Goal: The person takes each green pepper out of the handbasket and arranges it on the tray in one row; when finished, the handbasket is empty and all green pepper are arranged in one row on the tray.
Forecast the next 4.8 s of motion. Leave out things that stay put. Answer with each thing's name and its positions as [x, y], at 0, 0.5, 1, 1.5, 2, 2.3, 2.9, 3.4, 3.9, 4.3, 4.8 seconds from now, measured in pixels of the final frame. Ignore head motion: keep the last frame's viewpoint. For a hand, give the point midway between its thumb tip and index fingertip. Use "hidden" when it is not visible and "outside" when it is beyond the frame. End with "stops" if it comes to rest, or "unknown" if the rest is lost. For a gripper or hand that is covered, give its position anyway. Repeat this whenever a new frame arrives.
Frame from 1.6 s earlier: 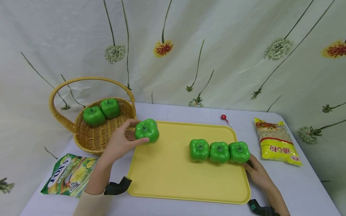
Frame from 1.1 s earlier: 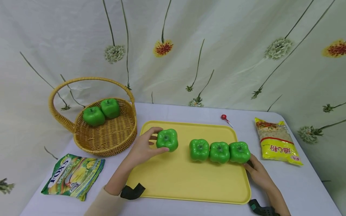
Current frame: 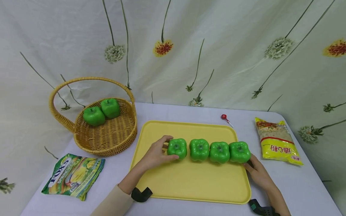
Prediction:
left hand: [170, 147] [171, 148] [172, 147] [168, 144] [113, 116] [86, 107] [84, 109] [84, 112] [84, 113] stops

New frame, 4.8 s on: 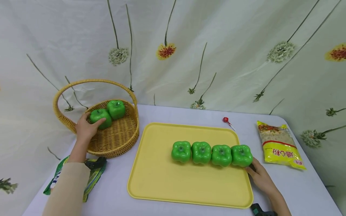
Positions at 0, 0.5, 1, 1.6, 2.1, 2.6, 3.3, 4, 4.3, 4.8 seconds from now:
green bell pepper: [101, 119] [97, 117] [96, 115] [113, 122] [139, 133] [151, 141] [158, 148] [161, 149] stops
left hand: [90, 114] [87, 114] [87, 113] [103, 122] [130, 133] [142, 140] [150, 147] [153, 148] stops

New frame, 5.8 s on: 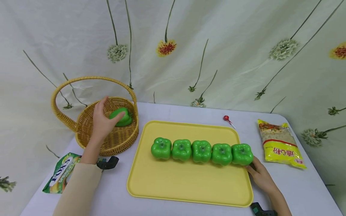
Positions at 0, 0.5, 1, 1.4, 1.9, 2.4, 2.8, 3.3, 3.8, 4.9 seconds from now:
green bell pepper: [121, 117] [121, 117] [121, 116] [122, 116] [123, 116] [123, 116] [121, 118] [115, 114] [125, 130] [141, 146]
left hand: [109, 104] [110, 106] [113, 110] [114, 113] [114, 115] [113, 115] [112, 116] [105, 114] [115, 132] [130, 148]

